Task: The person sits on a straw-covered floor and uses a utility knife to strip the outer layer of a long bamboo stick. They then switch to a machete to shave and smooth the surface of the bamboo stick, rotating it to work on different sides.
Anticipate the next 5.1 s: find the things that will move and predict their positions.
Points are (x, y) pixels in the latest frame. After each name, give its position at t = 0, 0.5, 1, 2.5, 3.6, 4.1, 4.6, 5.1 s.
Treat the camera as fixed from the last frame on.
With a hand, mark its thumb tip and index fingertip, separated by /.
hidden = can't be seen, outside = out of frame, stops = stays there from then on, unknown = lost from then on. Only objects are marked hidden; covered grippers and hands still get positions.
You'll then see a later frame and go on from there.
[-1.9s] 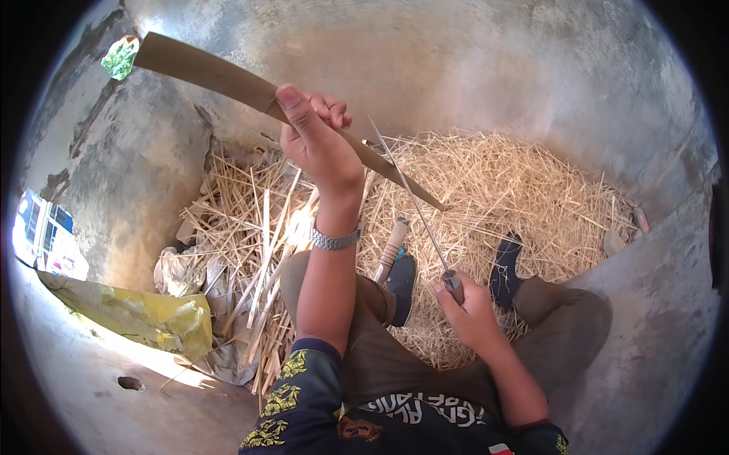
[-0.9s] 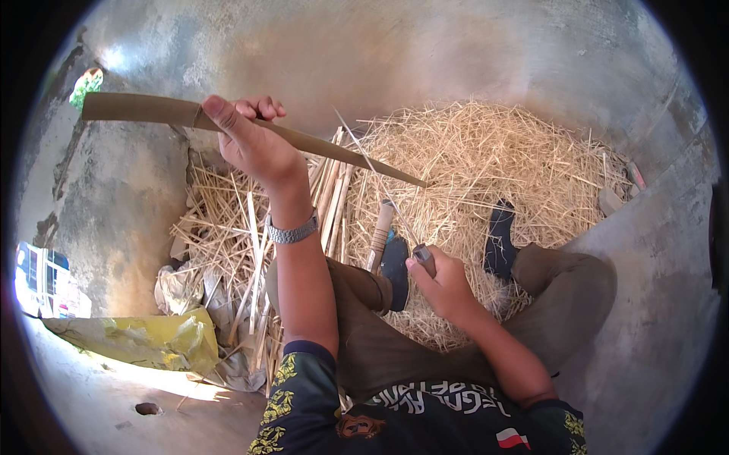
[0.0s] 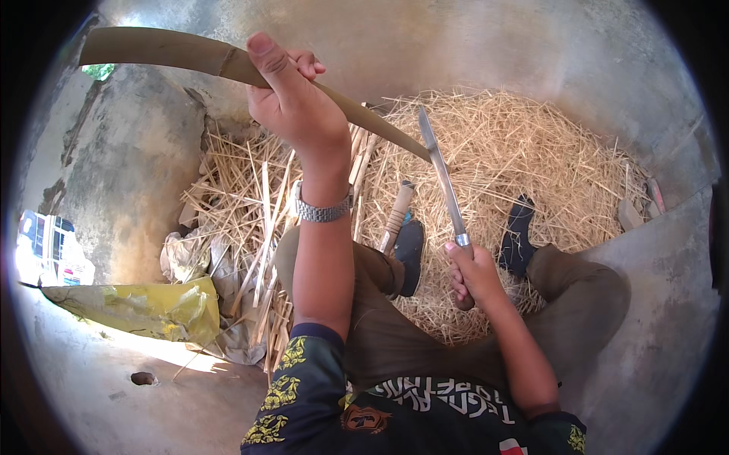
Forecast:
long bamboo strip: (336, 102) (347, 111) (369, 117) (363, 115) (283, 113) (320, 110) stops
machete: (447, 191) (446, 191) (459, 196) (463, 174) (478, 147) (447, 172) (418, 179) (416, 181)
left hand: (254, 44)/(298, 71) (265, 28)/(303, 61) (291, 12)/(324, 50) (279, 25)/(313, 58) (153, 102)/(209, 78) (160, 86)/(237, 64) (159, 91)/(243, 66) (158, 95)/(241, 69)
right hand: (449, 245)/(455, 259) (454, 246)/(459, 266) (463, 262)/(468, 262) (444, 273)/(457, 280) (462, 277)/(471, 290) (448, 282)/(454, 287) (440, 290)/(442, 289) (446, 280)/(456, 285)

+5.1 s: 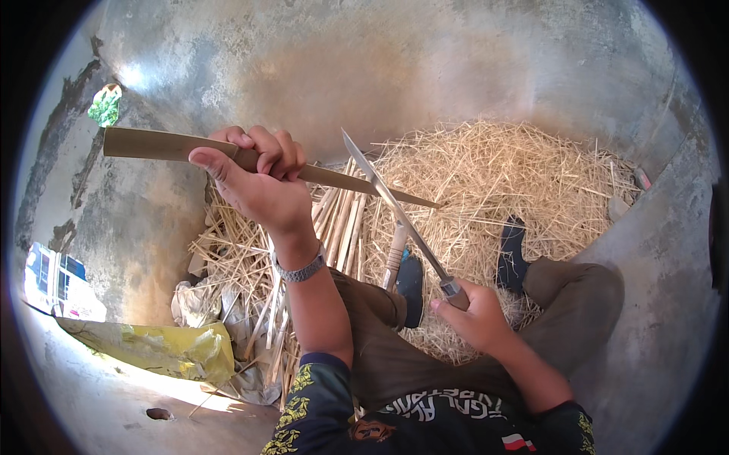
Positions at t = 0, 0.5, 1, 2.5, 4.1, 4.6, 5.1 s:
long bamboo strip: (312, 174) (302, 175) (300, 174) (300, 173) (302, 173) (282, 163) (284, 165)
machete: (401, 218) (394, 222) (406, 218) (397, 219) (415, 199) (416, 203) (402, 225)
left hand: (189, 161)/(249, 140) (186, 158)/(238, 146) (190, 156)/(234, 146) (190, 152)/(240, 142) (178, 166)/(247, 148) (188, 161)/(239, 140) (193, 165)/(243, 141)

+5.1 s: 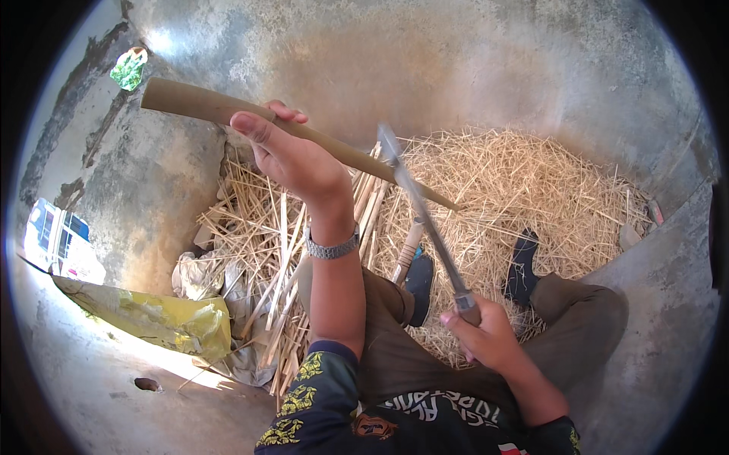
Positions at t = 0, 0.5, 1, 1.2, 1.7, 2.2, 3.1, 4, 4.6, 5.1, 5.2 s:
machete: (427, 222) (423, 221) (441, 218) (467, 190) (443, 209) (429, 218) (433, 220) (428, 225) (432, 214) (448, 204) (435, 211)

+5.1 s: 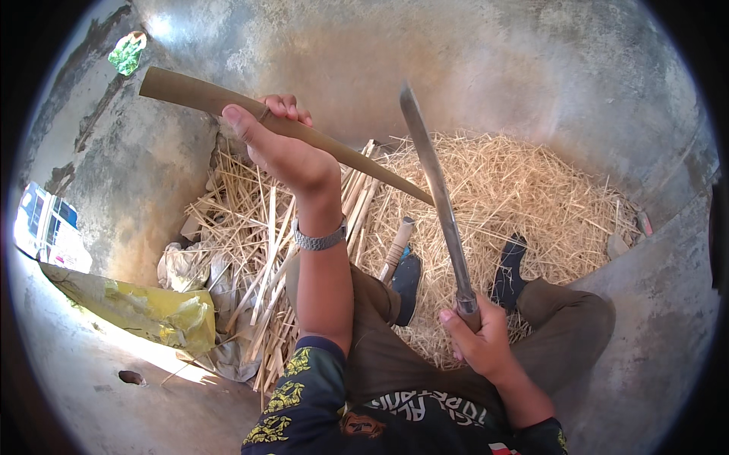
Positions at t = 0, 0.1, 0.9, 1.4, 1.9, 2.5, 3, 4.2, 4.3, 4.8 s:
long bamboo strip: (319, 141) (320, 140) (319, 144) (312, 142) (308, 134) (309, 144) (319, 142) (332, 147) (329, 145) (323, 144)
machete: (442, 205) (428, 211) (435, 201) (433, 206) (432, 205) (417, 226) (410, 222) (428, 210) (410, 218) (419, 222)
left hand: (218, 117)/(270, 111) (220, 116)/(272, 111) (219, 118)/(269, 112) (217, 120)/(261, 113) (224, 123)/(284, 119) (222, 121)/(278, 121) (236, 102)/(282, 113) (249, 95)/(287, 111) (242, 105)/(290, 116) (230, 112)/(287, 117)

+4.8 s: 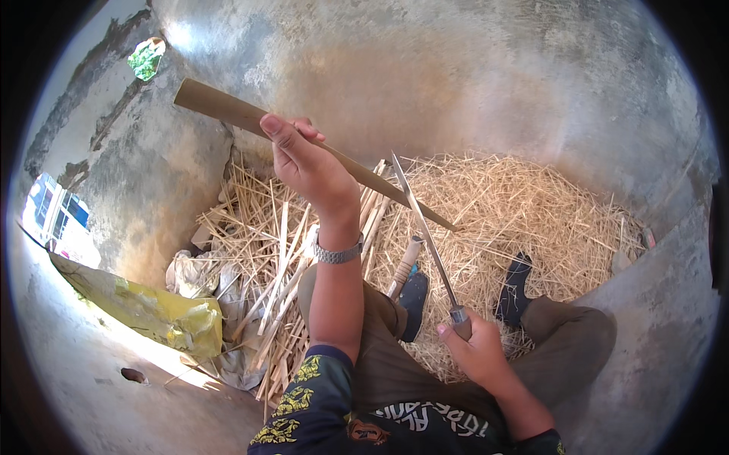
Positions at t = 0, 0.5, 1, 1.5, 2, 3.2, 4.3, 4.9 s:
long bamboo strip: (344, 163) (343, 161) (350, 157) (351, 160) (350, 160) (349, 165) (380, 172) (366, 166)
machete: (428, 239) (435, 238) (443, 225) (467, 214) (445, 220) (443, 237) (449, 225) (428, 238)
left hand: (260, 127)/(311, 136) (262, 125)/(314, 135) (271, 120)/(323, 131) (269, 119)/(313, 129) (271, 117)/(313, 123) (270, 118)/(310, 136) (295, 122)/(346, 149) (295, 112)/(329, 137)
right hand: (442, 329)/(452, 333) (444, 331)/(452, 335) (454, 330)/(465, 335) (462, 322)/(469, 328) (451, 327)/(462, 332) (461, 309)/(467, 314) (447, 300)/(451, 311) (437, 313)/(444, 323)

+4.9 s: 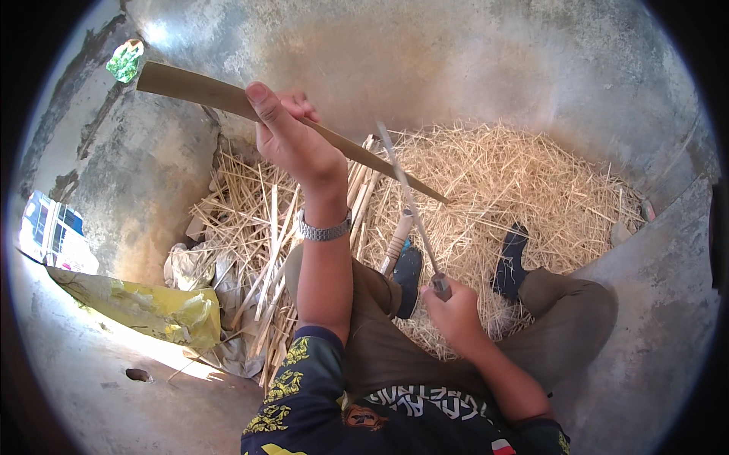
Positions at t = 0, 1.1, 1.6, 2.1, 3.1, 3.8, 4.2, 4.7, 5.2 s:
long bamboo strip: (330, 139) (322, 138) (324, 141) (315, 139) stops
machete: (413, 210) (436, 215) (409, 207) (437, 205) (435, 195) (418, 213) (408, 208) (424, 213) (424, 208)
left hand: (249, 93)/(291, 113) (241, 94)/(286, 110) (235, 104)/(292, 118) (236, 106)/(278, 116) (230, 105)/(268, 113) (227, 106)/(271, 116) (230, 105)/(278, 120) (229, 105)/(275, 120) (234, 100)/(271, 112)
right hand: (427, 288)/(435, 299) (436, 288)/(445, 299) (436, 288)/(445, 297) (440, 285)/(445, 295) (443, 288)/(454, 298) (438, 292)/(448, 299) (434, 296)/(441, 303) (441, 290)/(451, 300) (437, 291)/(447, 302)

